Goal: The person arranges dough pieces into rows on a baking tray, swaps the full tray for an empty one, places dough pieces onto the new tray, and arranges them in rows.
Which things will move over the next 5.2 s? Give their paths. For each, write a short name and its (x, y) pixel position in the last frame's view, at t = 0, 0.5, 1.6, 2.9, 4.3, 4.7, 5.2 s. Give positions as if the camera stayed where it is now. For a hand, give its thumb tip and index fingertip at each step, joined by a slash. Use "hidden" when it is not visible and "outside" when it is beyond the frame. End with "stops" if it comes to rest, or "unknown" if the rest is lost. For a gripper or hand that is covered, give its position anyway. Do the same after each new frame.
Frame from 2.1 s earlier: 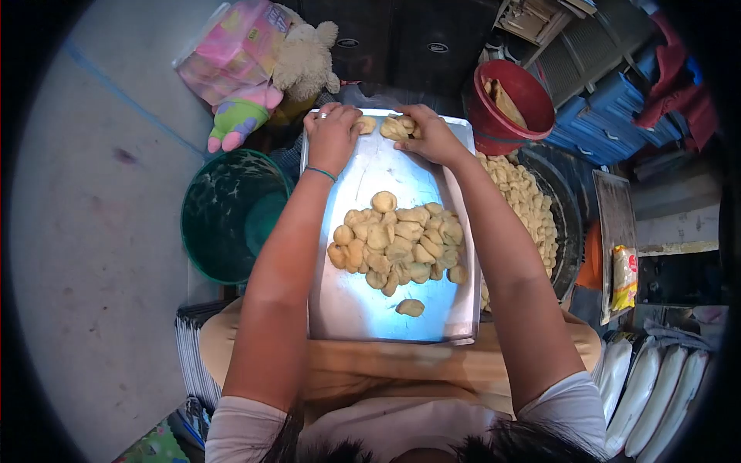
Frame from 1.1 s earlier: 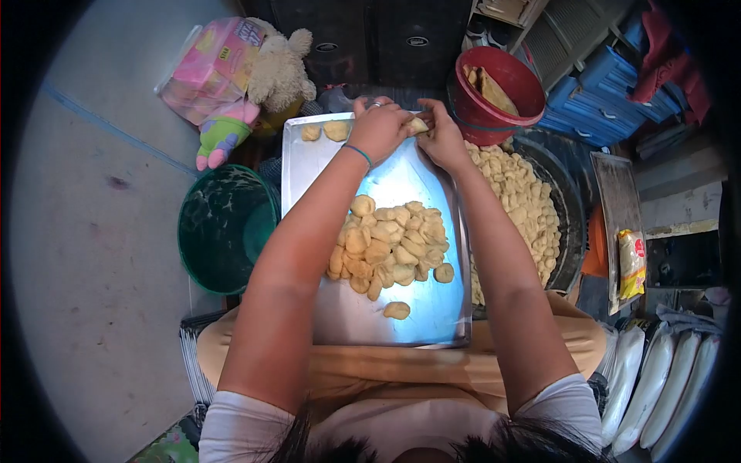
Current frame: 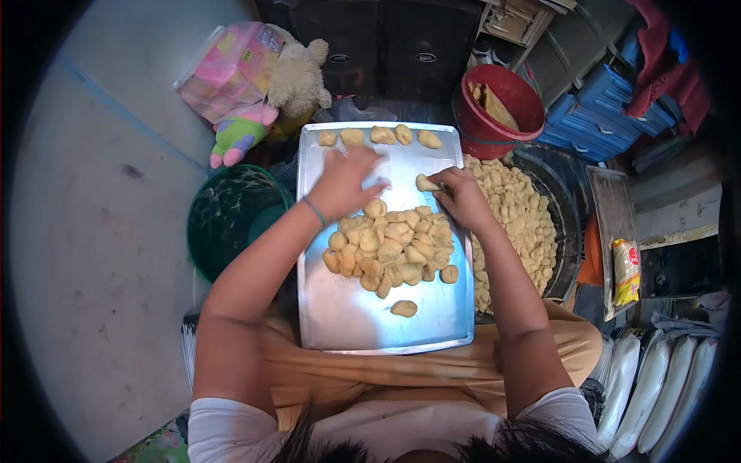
dough piece: (375, 208) (334, 164) (330, 158) stops
dough piece: (426, 183) (356, 157) hidden (359, 154) stops
dough piece: hidden hidden (404, 203) (410, 156) stops
dough piece: hidden hidden hidden (423, 188) (433, 159) stops
dough piece: hidden hidden hidden hidden hidden (381, 186) (352, 178)
left hand: (381, 188)/(384, 157) (335, 167)/(336, 152) (380, 166)/(381, 154) (411, 209)/(414, 190) (355, 189)/(354, 171) (346, 193)/(344, 187) (332, 186)/(340, 177)
right hand: (441, 195)/(436, 181) (379, 172)/(371, 158) (405, 200)/(401, 195) (414, 200)/(417, 193) (381, 212)/(368, 181) (386, 189)/(388, 176) (364, 180)/(358, 162)

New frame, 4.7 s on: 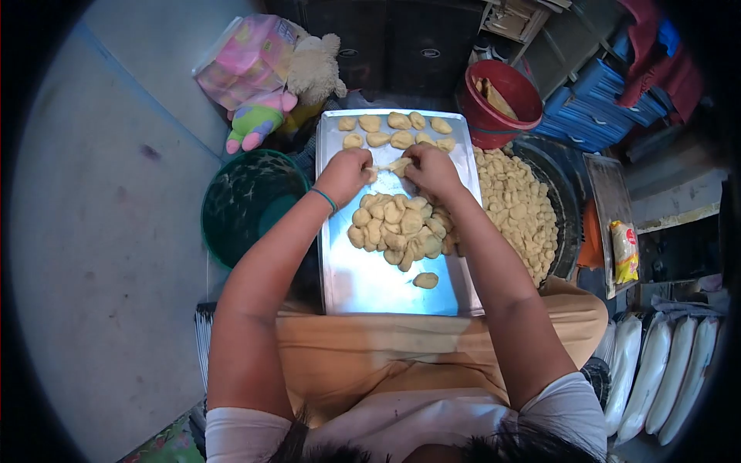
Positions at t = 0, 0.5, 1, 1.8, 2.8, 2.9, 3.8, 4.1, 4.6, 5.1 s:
dough piece: (369, 175) hidden hidden (355, 155) stops
dough piece: (401, 167) (374, 159) hidden hidden (377, 155) stops
left hand: (368, 173)/(366, 167) (355, 166)/(362, 158) (374, 170)/(379, 159) (406, 164)/(406, 146) (399, 210)/(392, 200) (386, 217)/(380, 212) (356, 179)/(357, 166) (370, 186)/(376, 167) (367, 164)/(366, 159) (373, 159)/(376, 152)
right hand: (405, 169)/(406, 158) (384, 161)/(378, 145) (401, 171)/(403, 162) (435, 204)/(424, 192) (446, 210)/(446, 203) (446, 199)/(446, 195) (382, 186)/(378, 164) (378, 189)/(379, 172) (386, 194)/(387, 183) (398, 177)/(398, 161)

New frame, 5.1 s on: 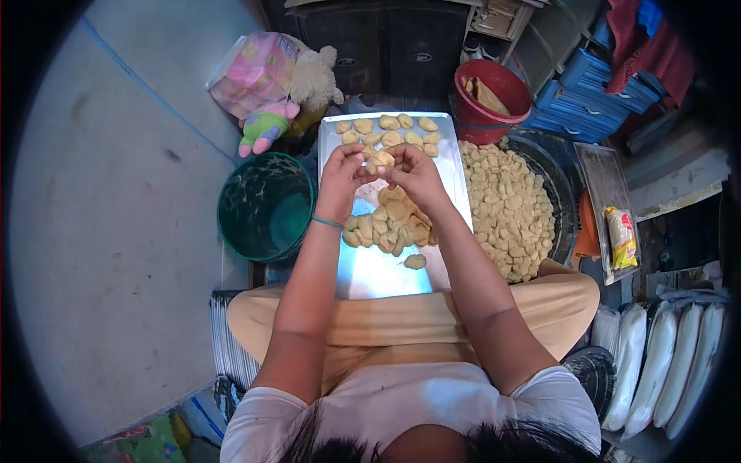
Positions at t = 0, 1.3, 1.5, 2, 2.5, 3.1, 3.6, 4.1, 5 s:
dough piece: hidden hidden hidden hidden hidden hidden (350, 222) (348, 209) (345, 188)
left hand: (360, 155)/(363, 149) (367, 179)/(374, 167) (351, 174)/(359, 157) (362, 174)/(364, 165) (409, 174)/(418, 164) (365, 220)/(368, 207) (351, 224)/(351, 210) (350, 178)/(347, 161) (341, 191)/(343, 179)
right hand: (380, 168)/(381, 156) (411, 173)/(408, 157) (398, 178)/(387, 166) (419, 174)/(416, 163) (441, 168)/(441, 158) (429, 137)/(441, 137) (432, 164)/(439, 156) (396, 172)/(394, 161) (397, 188)/(395, 178)

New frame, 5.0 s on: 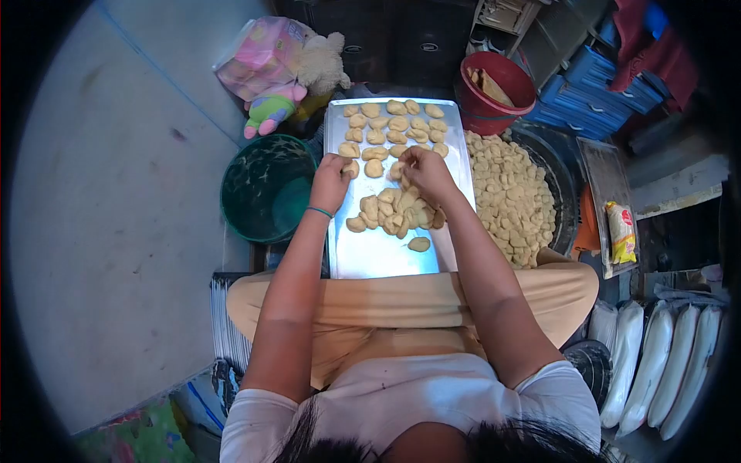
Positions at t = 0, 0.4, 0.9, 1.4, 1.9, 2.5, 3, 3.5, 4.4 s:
left hand: (347, 173)/(349, 161) (392, 173)/(397, 160) (405, 169)/(403, 158) (417, 172)/(421, 170) (402, 222)/(404, 208) (365, 188)/(361, 174) (361, 187)/(362, 175) (352, 183)/(348, 175) (383, 197)/(385, 183)
right hand: (403, 171)/(401, 161) (422, 169)/(419, 156) (435, 160)/(437, 149) (442, 175)/(446, 166) (448, 215)/(448, 203) (406, 179)/(403, 169) (402, 192)/(404, 180) (366, 199)/(367, 185) (412, 193)/(415, 184)

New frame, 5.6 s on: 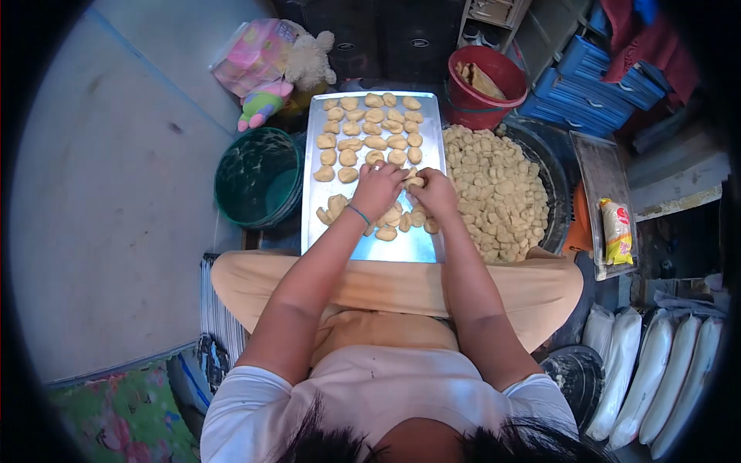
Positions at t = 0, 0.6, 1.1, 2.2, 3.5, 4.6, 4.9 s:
left hand: (401, 187)/(405, 176) (396, 181)/(398, 169) (330, 215)/(327, 200) (318, 189)/(319, 182) (377, 203)/(382, 195) (393, 194)/(397, 192) (378, 232)/(385, 212)
right hand: (412, 189)/(420, 177) (429, 194)/(431, 182) (355, 196)/(357, 183) (354, 216)/(354, 206) (400, 187)/(404, 184) (424, 194)/(421, 187) (428, 195)/(432, 188)

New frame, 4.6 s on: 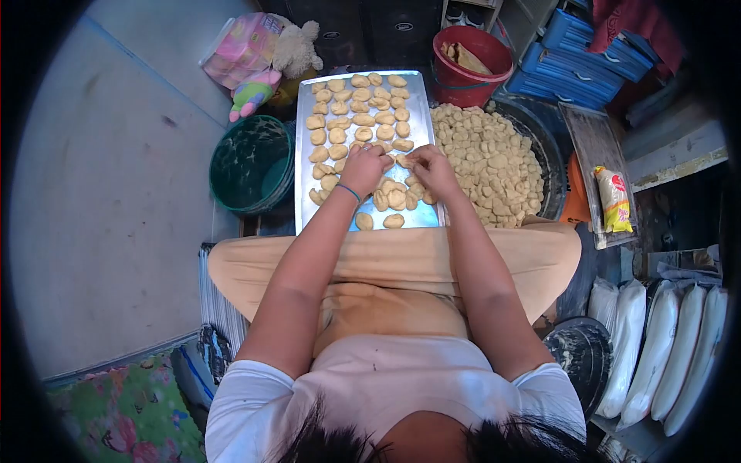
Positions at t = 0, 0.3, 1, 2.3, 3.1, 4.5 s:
left hand: (383, 166)/(387, 165) (370, 204)/(376, 183) (321, 210)/(320, 195) (329, 192)/(326, 183) (372, 204)/(371, 194) (373, 202)/(369, 182)
right hand: (414, 165)/(411, 158) (418, 165)/(422, 159) (348, 205)/(342, 191) (373, 182)/(369, 170) (402, 188)/(400, 176) (408, 178)/(411, 170)

